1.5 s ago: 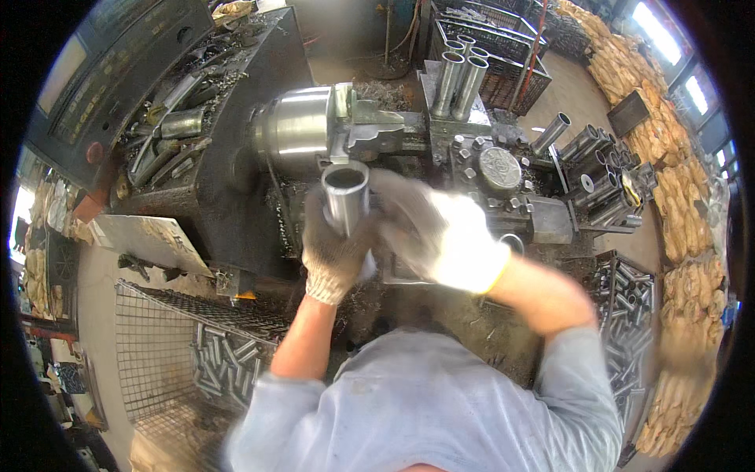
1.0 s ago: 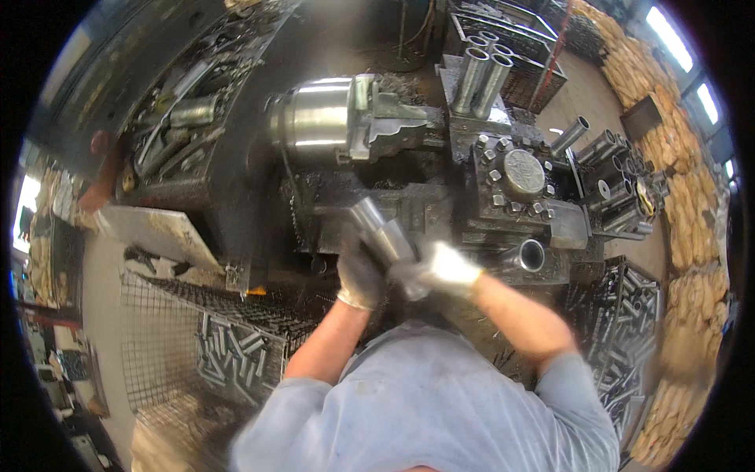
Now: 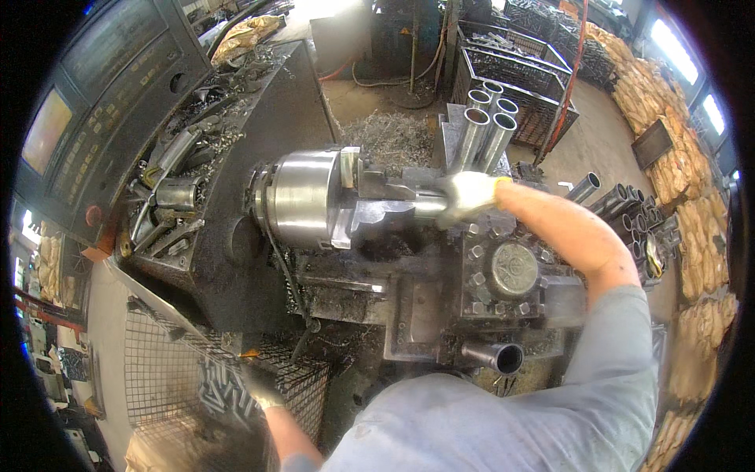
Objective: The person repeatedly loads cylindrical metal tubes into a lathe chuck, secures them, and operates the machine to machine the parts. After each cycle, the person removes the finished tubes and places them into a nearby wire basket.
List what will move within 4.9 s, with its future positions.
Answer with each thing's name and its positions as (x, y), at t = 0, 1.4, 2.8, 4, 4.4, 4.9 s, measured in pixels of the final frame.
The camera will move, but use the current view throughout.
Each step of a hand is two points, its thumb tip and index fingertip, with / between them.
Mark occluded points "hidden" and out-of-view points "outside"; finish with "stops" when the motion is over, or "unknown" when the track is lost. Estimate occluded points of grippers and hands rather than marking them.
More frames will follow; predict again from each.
flared steel tube: (429, 204) (432, 220) hidden hidden hidden hidden
flared steel tube: (493, 355) (493, 355) outside outside stops
left hand: (241, 363)/(255, 363) (278, 335)/(271, 322) outside outside outside unknown
right hand: (450, 230)/(448, 206) (543, 362)/(548, 342) outside unknown

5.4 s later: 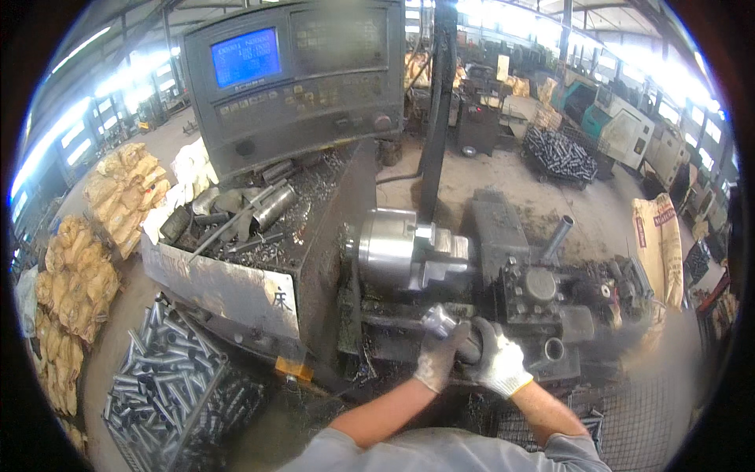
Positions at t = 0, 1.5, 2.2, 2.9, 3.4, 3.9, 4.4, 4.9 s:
flared steel tube: (544, 355) (456, 302) (475, 255) (477, 256) (477, 256) (477, 256) hidden hidden
steel half sleeve: (468, 342) (457, 320) hidden hidden hidden hidden hidden hidden
left hand: (463, 331)/(459, 324) (409, 296)/(437, 294) (415, 323)/(418, 317) (277, 383)/(283, 382) (349, 191)/(335, 155) (399, 307)/(388, 297) unknown
right hand: (462, 370)/(477, 326) (441, 341)/(453, 321) (486, 278)/(482, 262) (489, 251)/(483, 229) (525, 352)/(521, 335) (468, 395)/(461, 385) outside outside

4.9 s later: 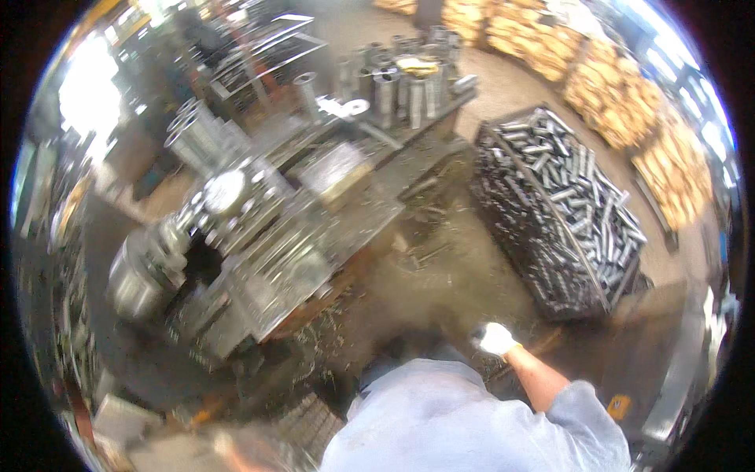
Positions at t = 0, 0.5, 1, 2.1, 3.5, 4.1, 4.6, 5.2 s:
flared steel tube: (184, 221) hidden hidden hidden (214, 201) (216, 198) (214, 214) (190, 255)
flared steel tube: hidden hidden hidden (438, 231) (242, 283) (269, 335) (245, 362) (247, 282)
flared steel tube: hidden hidden hidden (516, 151) (292, 243) stops
left hand: (215, 415)/(213, 421) (349, 304)/(340, 300) (511, 152)/(505, 140) (453, 218)/(434, 209) (179, 273)/(142, 254) (249, 337)/(253, 325) (274, 349)/(256, 345) (258, 288)/(232, 278)
right hand: (470, 342)/(470, 335) (510, 260)/(509, 257) (539, 139)/(547, 144) (517, 173)/(507, 160) (222, 217)/(225, 205) (207, 208)/(206, 194) (222, 214)/(224, 200) (232, 251)/(193, 212)

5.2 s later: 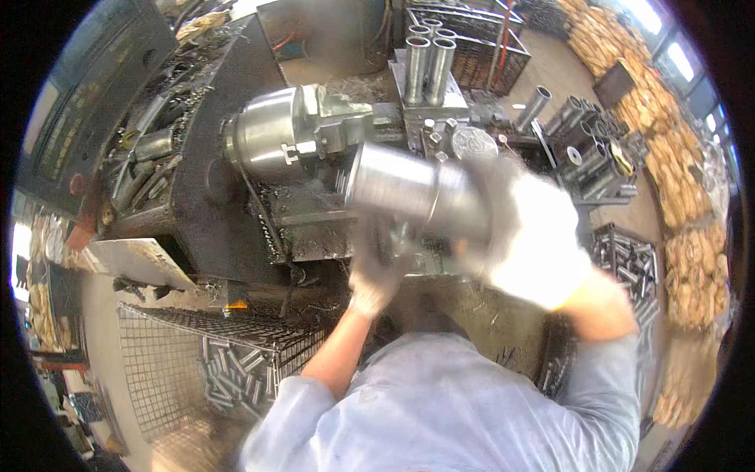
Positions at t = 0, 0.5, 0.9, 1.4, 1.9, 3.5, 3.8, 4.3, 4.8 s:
flared steel tube: (407, 189) (382, 276) (448, 299) (495, 243) stops
flared steel tube: (399, 236) (406, 210) stops
flared steel tube: (487, 244) (487, 244) (487, 244) (418, 260) (329, 287) (391, 127) (387, 123) stops
steel half sleeve: (458, 203) (384, 276) (380, 255) (383, 252) (386, 248) hidden hidden hidden hidden
steel half sleeve: hidden (377, 286) (358, 292) (335, 291) (312, 289) hidden hidden hidden hidden
left hand: (402, 247)/(378, 218) (361, 261)/(366, 256) (332, 269)/(359, 256) (421, 265)/(395, 238) (281, 268)/(324, 259) (214, 329)/(233, 328) (223, 323)/(233, 321) (136, 223)/(117, 203) (257, 203)/(240, 172)
right hand: (472, 230)/(469, 161) (408, 311)/(423, 303) (442, 324)/(436, 292) (473, 259)/(478, 235) (384, 263)/(386, 245) (410, 140)/(388, 118) (359, 114)/(344, 84) (530, 137)/(526, 122) (505, 257)/(515, 226)

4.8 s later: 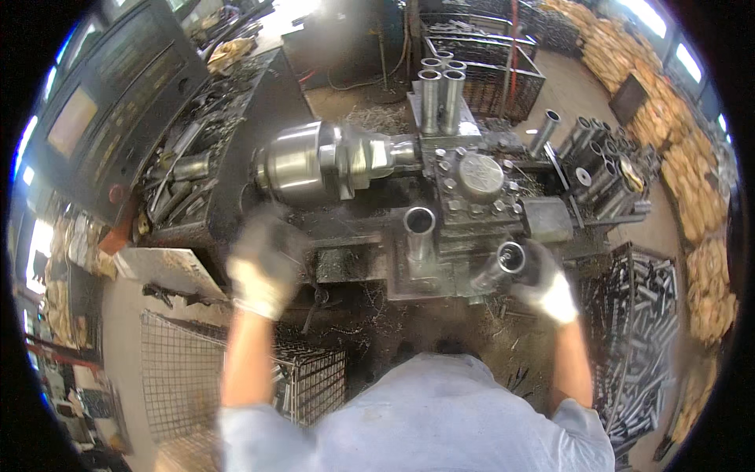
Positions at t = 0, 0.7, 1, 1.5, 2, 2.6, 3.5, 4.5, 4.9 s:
flared steel tube: (499, 267) (537, 328) (446, 409) outside outside outside stops
flared steel tube: (420, 241) (489, 256) (491, 332) hidden hidden hidden hidden hidden hidden
left hand: (284, 225)/(270, 197) (488, 277)/(468, 248) (435, 427)/(422, 414) unknown
right hand: (514, 279)/(524, 248) (511, 347)/(514, 310) (447, 407)/(432, 385) outside outside outside outside outside outside

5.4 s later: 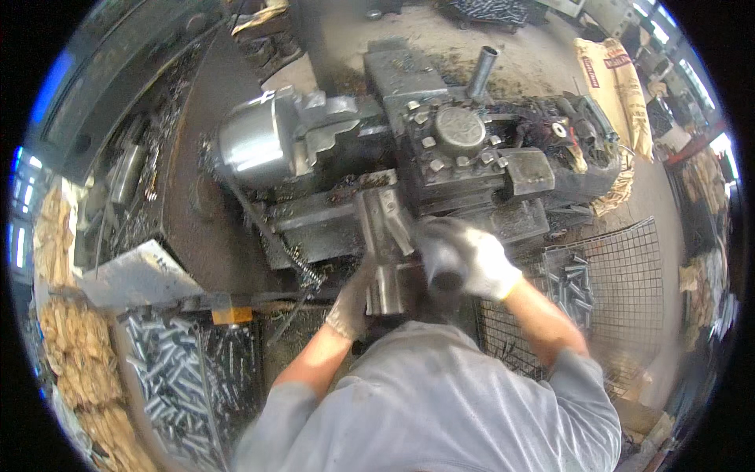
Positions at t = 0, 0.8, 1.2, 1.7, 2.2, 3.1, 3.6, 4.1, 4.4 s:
flared steel tube: (442, 264) (332, 242) (361, 114) (369, 120) (367, 110) (369, 117) hidden hidden hidden
steel half sleeve: (395, 222) (376, 223) (378, 114) hidden hidden hidden hidden hidden hidden
steel half sleeve: (385, 289) (320, 253) hidden hidden hidden hidden hidden hidden hidden
left hand: (363, 248)/(389, 251) (290, 220)/(322, 210) (309, 217)/(311, 196) (248, 329)/(257, 319) (236, 332)/(243, 328) (193, 80)/(155, 65) (375, 444)/(375, 443) outside (569, 462)/(562, 460)
right hand: (438, 261)/(429, 230) (377, 234)/(387, 217) (397, 146)/(378, 97) (385, 137)/(374, 120) (377, 125)/(360, 98) (442, 275)/(434, 261) (367, 367)/(355, 361) outside outside

